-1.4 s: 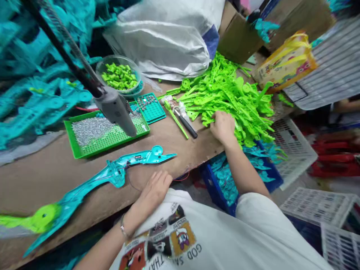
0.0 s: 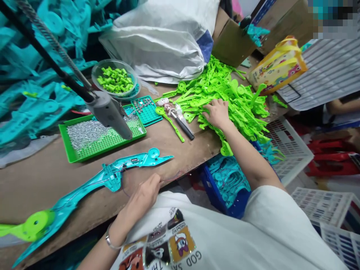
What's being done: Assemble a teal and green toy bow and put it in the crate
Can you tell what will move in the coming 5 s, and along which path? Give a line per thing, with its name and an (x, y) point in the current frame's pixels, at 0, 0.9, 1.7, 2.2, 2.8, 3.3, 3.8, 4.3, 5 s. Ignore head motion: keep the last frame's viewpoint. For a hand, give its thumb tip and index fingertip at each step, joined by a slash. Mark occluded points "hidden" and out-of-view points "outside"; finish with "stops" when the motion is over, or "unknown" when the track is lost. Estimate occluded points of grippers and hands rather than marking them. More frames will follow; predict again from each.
teal toy bow body: (106, 177) (104, 178) (100, 184) (96, 186) (85, 193) (66, 200) (82, 194) stops
green bow limb half, ribbed: hidden (168, 134) (162, 144) (160, 148) (153, 155) (153, 155) (150, 161) (149, 164) (154, 157)
left hand: (160, 182)/(160, 186) (148, 175)/(152, 175) (142, 178)/(149, 176) (140, 180)/(146, 178) (132, 190)/(138, 188) (116, 183)/(125, 176) (154, 165)/(148, 161) (147, 162)/(149, 165) (157, 163)/(152, 159)
right hand: (204, 112)/(204, 108) (161, 139)/(170, 137) (155, 146)/(166, 144) (153, 149)/(164, 146) (154, 162)/(163, 165) (154, 173)/(155, 172) (145, 162)/(151, 155) (145, 158)/(147, 158) (149, 155)/(148, 143)

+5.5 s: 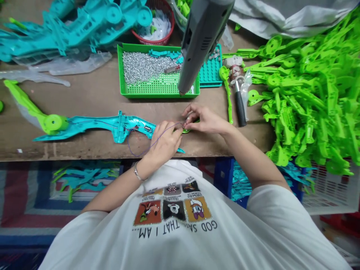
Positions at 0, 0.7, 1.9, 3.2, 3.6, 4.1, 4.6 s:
left hand: (179, 135)/(182, 131) (178, 139)/(187, 131) (183, 133)/(181, 133) (170, 131)/(171, 135) (170, 136)/(171, 140) (159, 134)/(162, 137) (160, 130)/(158, 131)
right hand: (185, 129)/(184, 119) (186, 126)/(182, 120) (193, 131)/(190, 135) (191, 134)/(181, 133) (190, 134)/(181, 134) (191, 133)/(181, 134) (192, 132)/(182, 133)

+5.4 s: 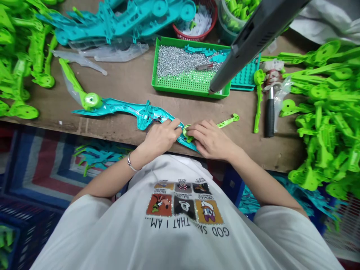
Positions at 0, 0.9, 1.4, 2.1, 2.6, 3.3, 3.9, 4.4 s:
left hand: (176, 131)/(175, 133) (171, 119)/(169, 124) (170, 123)/(170, 127) (171, 121)/(173, 123) (173, 119)/(174, 117) (205, 132)/(206, 128) (204, 134)/(209, 130) (204, 136)/(211, 130)
right hand: (196, 141)/(187, 137) (190, 137)/(178, 129) (190, 136)/(178, 126) (190, 136)/(177, 129) (188, 136)/(177, 128) (210, 141)/(215, 130) (216, 129)/(216, 132) (223, 129)/(223, 129)

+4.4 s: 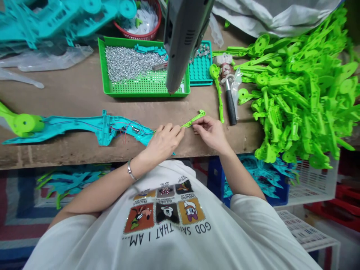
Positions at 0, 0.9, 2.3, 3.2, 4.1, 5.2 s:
teal toy bow body: (100, 127) (100, 127) (100, 127) (99, 127) (88, 128) (89, 129)
left hand: (176, 136)/(182, 129) (176, 136)/(183, 129) (176, 136)/(183, 129) (177, 136)/(181, 131) (167, 136)/(177, 129) (170, 137)/(176, 132)
right hand: (193, 126)/(193, 126) (195, 125)/(194, 120) (195, 121)/(200, 120) (193, 129)/(190, 126) (190, 124)/(188, 121) (188, 122)/(187, 121)

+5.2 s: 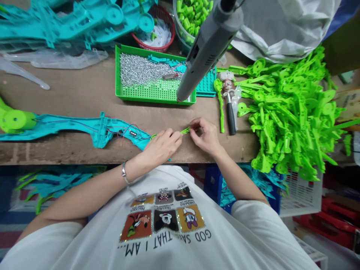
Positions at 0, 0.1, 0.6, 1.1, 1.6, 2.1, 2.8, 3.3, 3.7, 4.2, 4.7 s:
green bow limb half, ribbed: (184, 132) (185, 131) (185, 131) (185, 131) (185, 131) (185, 131) (187, 130) (187, 130) (182, 134) (177, 136) (170, 139)
clear plastic blade insert: (236, 97) (236, 97) (236, 97) (236, 97) (236, 97) (236, 97) (236, 97) (236, 98) (236, 97) (203, 141) (209, 142)
left hand: (174, 142)/(179, 138) (174, 142)/(179, 138) (174, 142)/(179, 137) (174, 142)/(179, 138) (174, 142)/(180, 137) (174, 142)/(179, 136) (171, 141)/(180, 136) (170, 140)/(181, 132) (169, 142)/(175, 121) (157, 145)/(161, 144) (160, 142)/(163, 139)
right hand: (192, 129)/(191, 128) (192, 129)/(191, 127) (191, 128)/(192, 126) (193, 128)/(192, 127) (192, 129)/(192, 129) (193, 129)/(191, 130) (202, 124)/(197, 124) (236, 111)/(241, 102) (233, 109)/(239, 100) (211, 143)/(209, 140) (177, 140)/(175, 142)

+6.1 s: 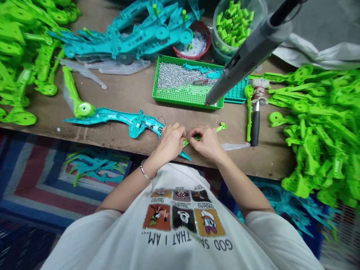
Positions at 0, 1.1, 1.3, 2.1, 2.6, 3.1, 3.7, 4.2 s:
green bow limb half, ribbed: (196, 138) (201, 136) (201, 136) (204, 136) (205, 135) (204, 135) (206, 134) (205, 137)
clear plastic blade insert: (232, 146) (215, 143) (207, 141) (209, 137) (205, 139) (203, 141) (207, 140) (207, 140)
green bow limb cover, smooth: (249, 110) (249, 110) (249, 110) (249, 110) (249, 110) (249, 110) (251, 112) (217, 155)
left hand: (181, 137)/(184, 139) (181, 136)/(183, 139) (181, 136)/(183, 139) (181, 137)/(183, 140) (185, 139)/(192, 143) (186, 145)/(196, 137) (185, 150)/(200, 144) (196, 152)/(198, 145)
right hand: (190, 137)/(189, 140) (205, 151)/(204, 144) (199, 149)/(197, 144) (195, 148)/(189, 143) (199, 146)/(192, 143) (222, 132)/(222, 126) (249, 129)/(249, 123) (239, 148)/(230, 149)

